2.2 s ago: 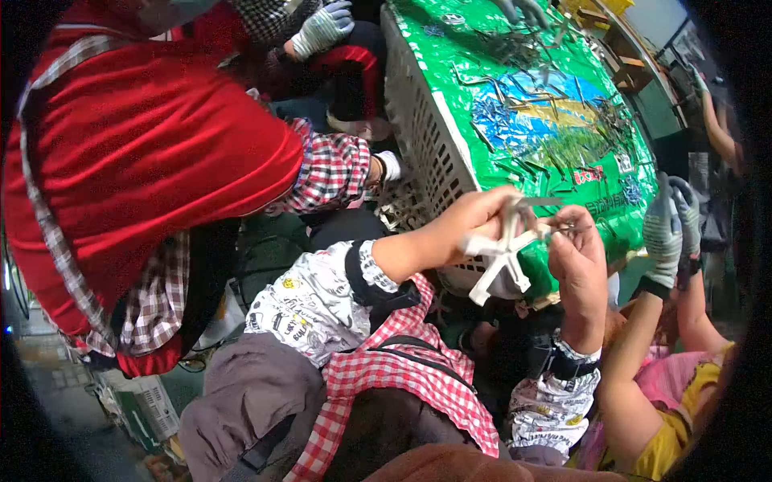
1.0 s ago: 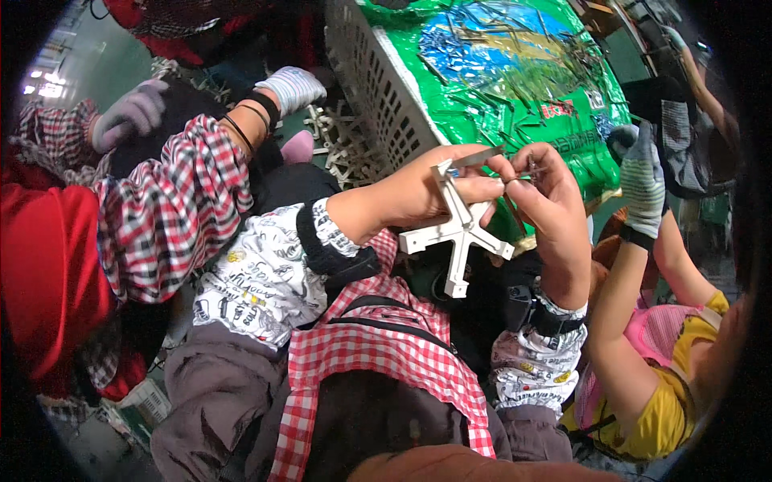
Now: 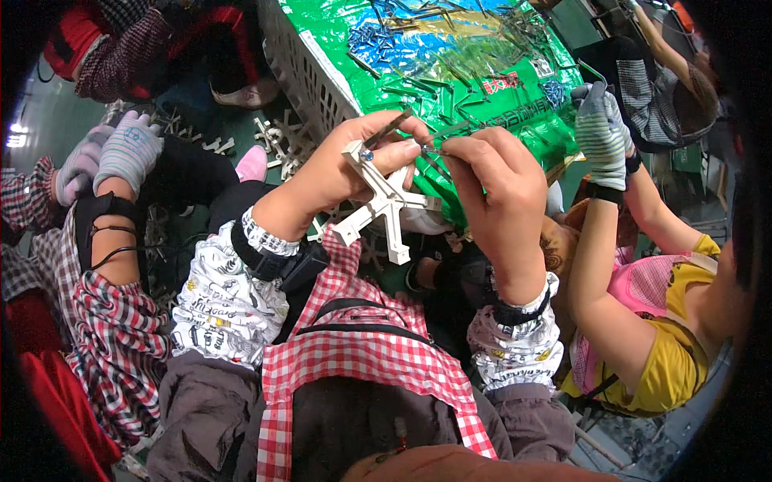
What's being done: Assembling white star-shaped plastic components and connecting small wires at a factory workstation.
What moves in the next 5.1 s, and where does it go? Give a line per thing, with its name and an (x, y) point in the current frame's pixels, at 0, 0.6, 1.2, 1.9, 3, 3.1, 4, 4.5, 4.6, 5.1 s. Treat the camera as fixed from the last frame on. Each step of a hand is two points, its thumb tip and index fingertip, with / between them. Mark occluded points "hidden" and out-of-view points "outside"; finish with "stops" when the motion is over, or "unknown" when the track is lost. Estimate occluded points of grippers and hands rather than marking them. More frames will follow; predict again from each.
white star-shaped plastic piece: (390, 199) (428, 199) (416, 187) (411, 185) (407, 143) (417, 142) (379, 248) (438, 191) (437, 206) (469, 226)
left hand: (420, 145)/(426, 141) (453, 160)/(460, 143) (438, 146)/(429, 135) (433, 140)/(423, 133) (414, 94)/(420, 88) (440, 115)/(446, 105) (288, 304)/(280, 274) unknown
right hand: (458, 157)/(458, 148) (483, 160)/(486, 156) (472, 159)/(478, 156) (461, 157)/(467, 153) (503, 141)/(496, 142) (501, 141)/(497, 139) (391, 226)/(384, 214) (458, 171)/(438, 167) (457, 184)/(438, 184) (488, 211)/(467, 201)

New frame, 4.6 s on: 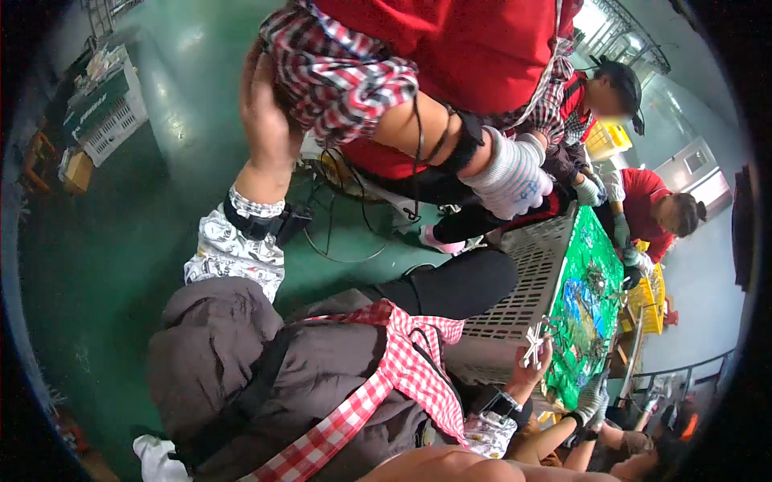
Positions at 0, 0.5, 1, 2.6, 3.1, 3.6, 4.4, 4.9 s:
white star-shaped plastic piece: (533, 345) (531, 365) (527, 372) (519, 361) (516, 368) (509, 371) (543, 332) (534, 335)
black cable: hidden (309, 50) (309, 50) (317, 54) (298, 21) (294, 83) (295, 63) hidden
left hand: (266, 58)/(268, 32) (470, 208)/(495, 164) (421, 204)/(435, 199) (319, 90)/(322, 88) (274, 13)/(291, 6) (352, 145)/(369, 138) (262, 176)/(273, 168) (511, 296)/(534, 296)
right hand: (550, 342)/(545, 336) (547, 363)/(543, 353) (543, 369)/(540, 361) (537, 358)/(534, 351) (536, 365)/(535, 359) (534, 362)/(534, 356) (568, 321)/(568, 312) (556, 329)/(554, 325)

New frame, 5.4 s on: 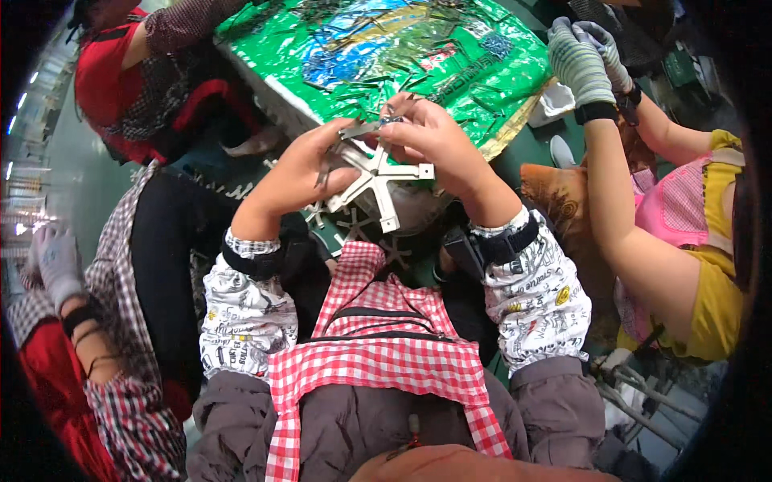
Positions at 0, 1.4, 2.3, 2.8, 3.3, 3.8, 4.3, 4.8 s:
white star-shaped plastic piece: (376, 174) (330, 144) (334, 139) (334, 140) (358, 142) (332, 134) stops
thin bent metal strip: hidden hidden hidden (458, 69) (434, 33) (400, 82) (379, 97) (377, 93)
left hand: (357, 172)/(363, 124) (305, 124)/(333, 119) (309, 120)/(331, 116) (312, 125)/(333, 120) (343, 125)/(354, 123) (317, 124)/(325, 114) stops
right hand: (380, 129)/(382, 117) (464, 55)/(462, 55) (453, 60)/(460, 51) (453, 57)/(457, 49) (432, 18)/(440, 16) (387, 80)/(391, 79) (372, 91)/(375, 93) (372, 88)/(375, 90)

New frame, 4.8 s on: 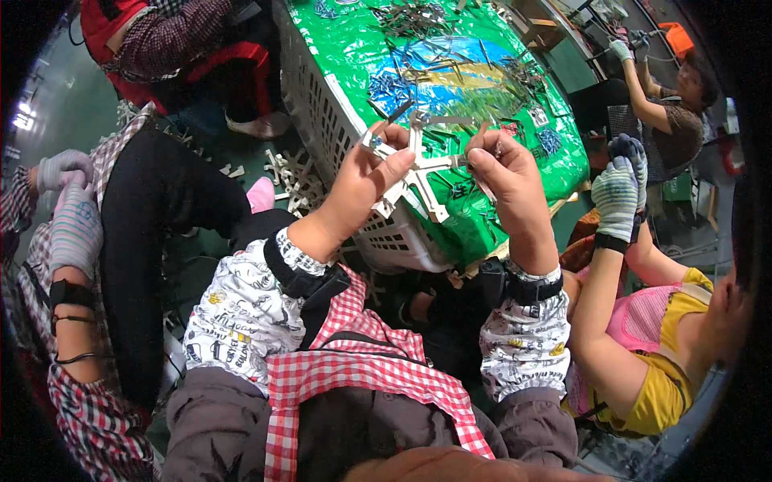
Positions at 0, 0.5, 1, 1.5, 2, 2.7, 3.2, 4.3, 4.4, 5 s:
white star-shaped plastic piece: (414, 166) (424, 169) (430, 184) (406, 240) (425, 256) (427, 257) (399, 252) (389, 253) (390, 252) (375, 249)
thin bent metal strip: (473, 157) (472, 157) (475, 168) (441, 182) (446, 189) (442, 206) (429, 210) (418, 215) (420, 215) hidden
left hand: (412, 158)/(410, 146) (421, 165)/(418, 146) (419, 183)/(423, 150) (425, 199)/(430, 178) (436, 212)/(441, 192) (437, 211)/(436, 199) (416, 202)/(416, 188) (405, 206)/(403, 194) (402, 205)/(400, 193) (388, 212)/(392, 200)
right hand: (474, 152)/(470, 152) (474, 154)/(472, 154) (477, 160)/(474, 162) (440, 191)/(443, 175) (443, 197)/(452, 183) (441, 197)/(449, 186) (455, 174)/(447, 170) (440, 208)/(449, 205) (439, 208)/(449, 204) (433, 225)/(438, 214)

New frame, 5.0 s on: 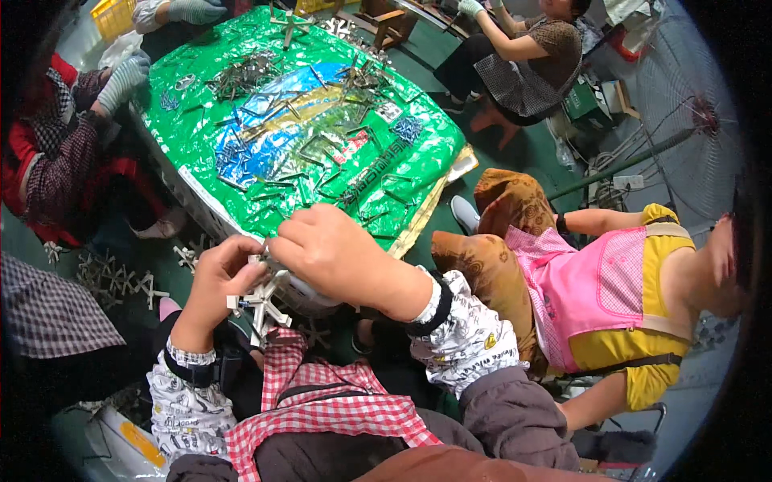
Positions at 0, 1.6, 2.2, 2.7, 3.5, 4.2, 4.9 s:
white star-shaped plastic piece: (262, 302) (249, 285) (237, 289) (233, 295) (175, 259) (225, 247) (222, 239)
left hand: (260, 266)/(260, 254) (244, 238)/(255, 239) (231, 248)/(236, 242) (228, 255)/(234, 249) (167, 212)/(186, 207) (204, 203)/(225, 206) (186, 200)/(218, 199)
right hand: (291, 263)/(291, 251) (281, 245)/(288, 243) (259, 255)/(272, 253) (257, 265)/(267, 260) (353, 144)/(353, 133) (362, 153)/(365, 149) (366, 132)/(365, 130)

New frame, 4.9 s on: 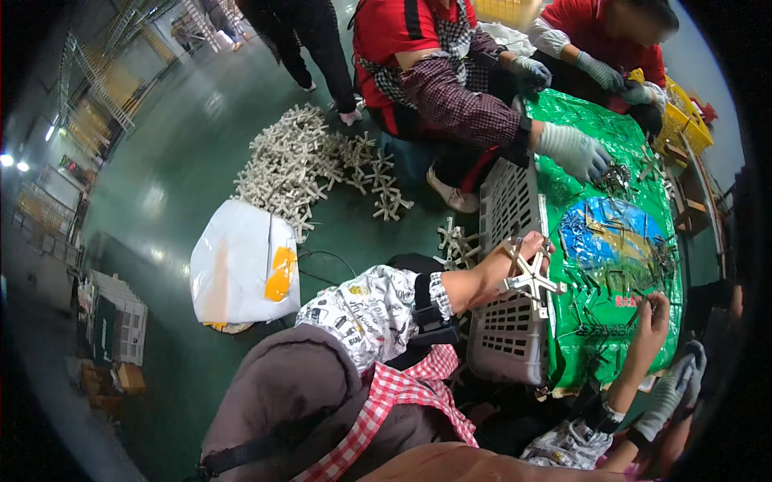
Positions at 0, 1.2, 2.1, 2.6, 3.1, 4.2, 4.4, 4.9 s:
white star-shaped plastic piece: (532, 278) (527, 300) (523, 313) (526, 308) (516, 334) (514, 347) (517, 337) (519, 325)
left hand: (539, 232)/(551, 250) (547, 249)/(554, 259) (543, 259)/(551, 271) (543, 280)/(554, 288) (550, 324)/(561, 318) (547, 330)/(553, 327) (550, 320)/(557, 317) (547, 307)/(553, 302)
right hand: (646, 301)/(646, 299) (569, 305)/(567, 301) (561, 313)/(556, 306) (568, 316)/(564, 308) (558, 327)/(568, 310) (554, 327)/(562, 315) (568, 320)/(571, 306) (571, 321)/(580, 306)

